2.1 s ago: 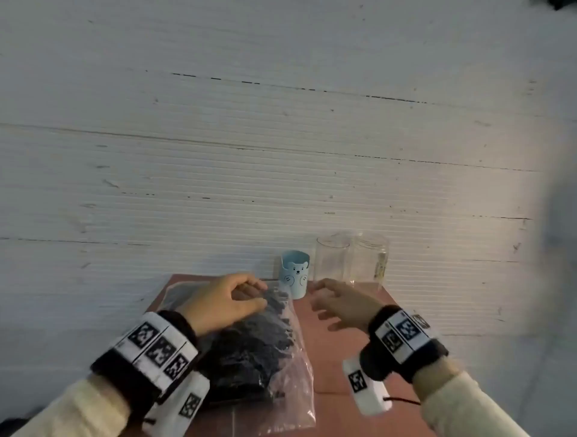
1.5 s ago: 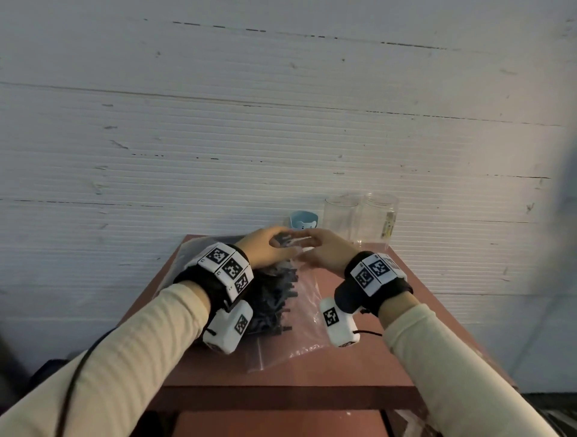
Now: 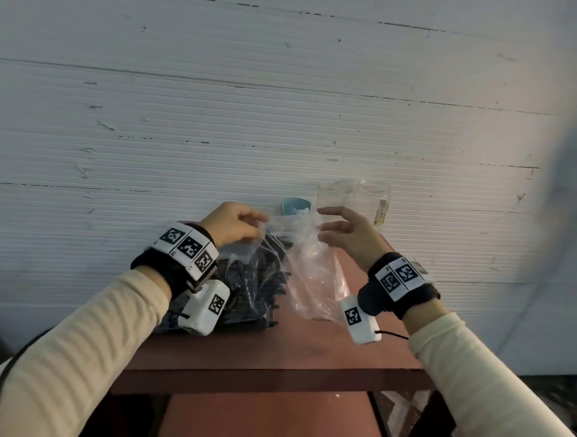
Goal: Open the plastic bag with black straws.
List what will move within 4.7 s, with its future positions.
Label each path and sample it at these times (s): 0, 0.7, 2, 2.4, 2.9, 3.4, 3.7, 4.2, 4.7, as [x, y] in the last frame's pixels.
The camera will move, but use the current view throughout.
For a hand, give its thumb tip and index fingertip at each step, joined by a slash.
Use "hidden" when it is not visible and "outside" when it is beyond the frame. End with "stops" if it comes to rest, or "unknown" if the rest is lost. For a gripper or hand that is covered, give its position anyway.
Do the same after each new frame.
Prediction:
clear plastic bag of black straws: [252, 284] [266, 279] [282, 279] [291, 277] [283, 277] [277, 276] [276, 277] stops
left hand: [262, 236]/[270, 222] [287, 226]/[292, 213] [327, 216]/[323, 205] [336, 213]/[329, 207] [325, 217]/[321, 207] [322, 223]/[316, 212] [316, 221]/[312, 211] [314, 223]/[312, 212] [305, 226]/[306, 214]
right hand: [318, 237]/[317, 211] [335, 233]/[322, 221] [341, 206]/[350, 200] [332, 209]/[329, 197] [323, 219]/[330, 220] [329, 217]/[330, 222] [330, 223]/[328, 215] [324, 224]/[320, 220] [325, 221]/[306, 221]

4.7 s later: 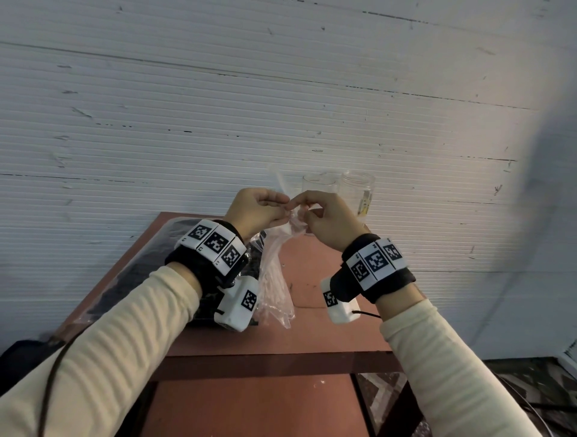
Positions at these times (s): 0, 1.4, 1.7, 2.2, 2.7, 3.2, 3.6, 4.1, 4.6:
clear plastic bag of black straws: [252, 264] [250, 268] [242, 276] [241, 275] [238, 273] [238, 272] [227, 273] [224, 271] [231, 206]
left hand: [287, 215]/[288, 203] [275, 220]/[274, 192] [250, 219]/[255, 191] [275, 224]/[260, 190] [237, 238]/[256, 196] [245, 226]/[252, 212] [226, 226]/[244, 200] [221, 225]/[240, 204] [217, 155]/[223, 125]
right hand: [306, 210]/[287, 210] [295, 230]/[298, 206] [337, 236]/[306, 222] [308, 239]/[316, 212] [350, 239]/[309, 202] [293, 242]/[288, 218] [288, 236]/[281, 217] [267, 222]/[262, 216] [265, 143]/[262, 130]

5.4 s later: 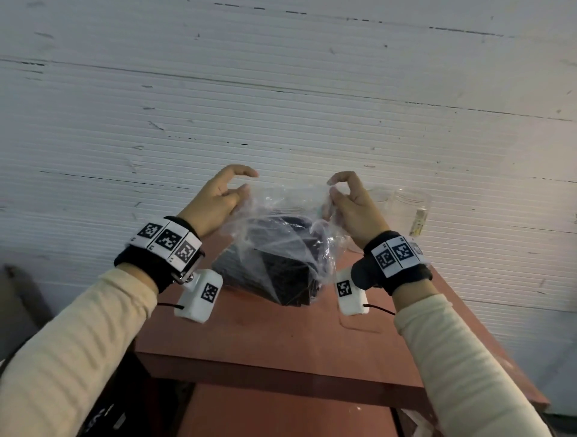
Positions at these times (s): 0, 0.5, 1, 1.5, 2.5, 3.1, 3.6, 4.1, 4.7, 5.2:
clear plastic bag of black straws: [278, 252] [287, 275] [285, 276] [285, 267] [287, 226] [275, 230] [283, 236] [283, 236] [284, 238] [287, 245]
left hand: [248, 185]/[258, 180] [261, 226]/[274, 224] [288, 232]/[272, 232] [264, 262]/[271, 222] [283, 233]/[274, 185] [262, 257]/[236, 194] [275, 264]/[257, 213] [257, 257]/[266, 218] [247, 241]/[258, 220] [263, 235]/[255, 230]
right hand: [332, 188]/[329, 185] [338, 240]/[331, 238] [341, 262]/[346, 267] [321, 273]/[324, 245] [319, 201]/[326, 183] [298, 229]/[296, 204] [325, 196]/[328, 186] [330, 214]/[326, 205] [328, 189]/[331, 179] [332, 210]/[324, 191]

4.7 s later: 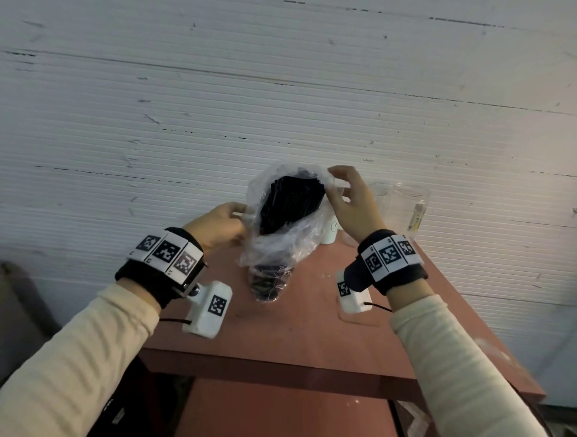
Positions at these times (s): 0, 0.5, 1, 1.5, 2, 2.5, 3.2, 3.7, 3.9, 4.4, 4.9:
clear plastic bag of black straws: [283, 232] [285, 239] [281, 244] [279, 245] [281, 252] [286, 254] [279, 250] [272, 251] [272, 251] [279, 237] [282, 243]
left hand: [245, 235]/[256, 214] [262, 229]/[254, 224] [259, 198]/[252, 201] [257, 186]/[271, 180] [269, 195]/[266, 200] [250, 199]/[258, 202] [240, 207]/[254, 207] [242, 215]/[228, 214] [241, 212]/[228, 220] [245, 200]/[237, 188] [261, 209]/[255, 207]
right hand: [327, 182]/[330, 172] [331, 204]/[323, 185] [331, 212]/[319, 217] [314, 219]/[304, 198] [304, 196]/[316, 212] [310, 208]/[311, 203] [311, 214]/[305, 205] [326, 246]/[309, 218] [307, 275]/[299, 226] [296, 225]/[311, 204] [306, 237]/[317, 199]

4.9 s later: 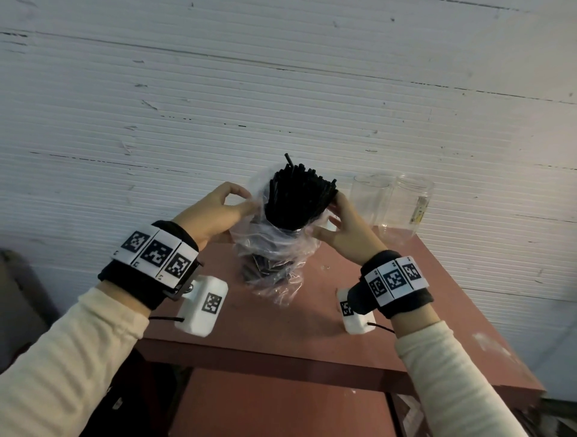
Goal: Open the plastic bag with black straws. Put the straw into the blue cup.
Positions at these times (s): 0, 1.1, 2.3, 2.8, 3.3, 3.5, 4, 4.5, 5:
clear plastic bag of black straws: [281, 234] [275, 232] [272, 235] [259, 201] [255, 228] [259, 227] [260, 225] [266, 234] [274, 240]
blue bear cup: [330, 198] [330, 198] [330, 198] [330, 198] [324, 210] [324, 209] [322, 209] [366, 219] [387, 248]
left hand: [260, 199]/[254, 197] [277, 208]/[251, 186] [257, 206]/[267, 178] [247, 162]/[259, 145] [261, 202]/[267, 188] [269, 211]/[271, 196] [269, 213]/[272, 196] [272, 218]/[276, 201] [279, 214]/[284, 199]
right hand: [306, 229]/[318, 190] [302, 219]/[317, 177] [288, 185]/[278, 161] [283, 196]/[290, 164] [321, 200]/[339, 193] [317, 197]/[340, 197] [313, 198]/[338, 193] [362, 211]/[389, 200] [375, 233]/[416, 218]

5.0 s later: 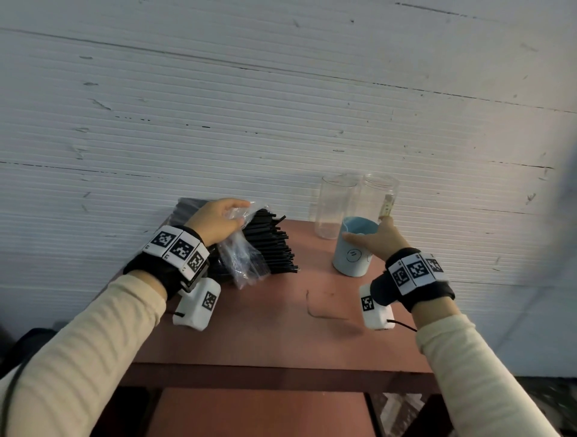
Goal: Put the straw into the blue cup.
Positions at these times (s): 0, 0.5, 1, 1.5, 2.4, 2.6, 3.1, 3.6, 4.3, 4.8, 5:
clear plastic bag of black straws: [234, 247] [233, 249] [229, 248] [231, 249] [213, 241] stops
bunch of black straws: hidden hidden [272, 226] [280, 233] [326, 222] [342, 210] [403, 164] [353, 248] [353, 236] [392, 224] [428, 181]
left hand: [245, 218]/[251, 202] [244, 218]/[244, 201] [245, 219]/[243, 202] [245, 218]/[244, 203] [321, 249]/[314, 222] [338, 223]/[329, 219] [421, 186]/[399, 188] [382, 252]/[370, 253] [376, 252]/[364, 271] [403, 258]/[392, 241] [391, 227]/[368, 191]
right hand: [343, 233]/[382, 216] [251, 231]/[250, 225] [269, 222]/[272, 214] [284, 223]/[284, 226] [341, 211]/[337, 211] [365, 199]/[358, 196] [433, 126]/[450, 83] [355, 204]/[350, 192] [355, 207]/[398, 153] [373, 213]/[376, 215] [411, 167]/[415, 170]

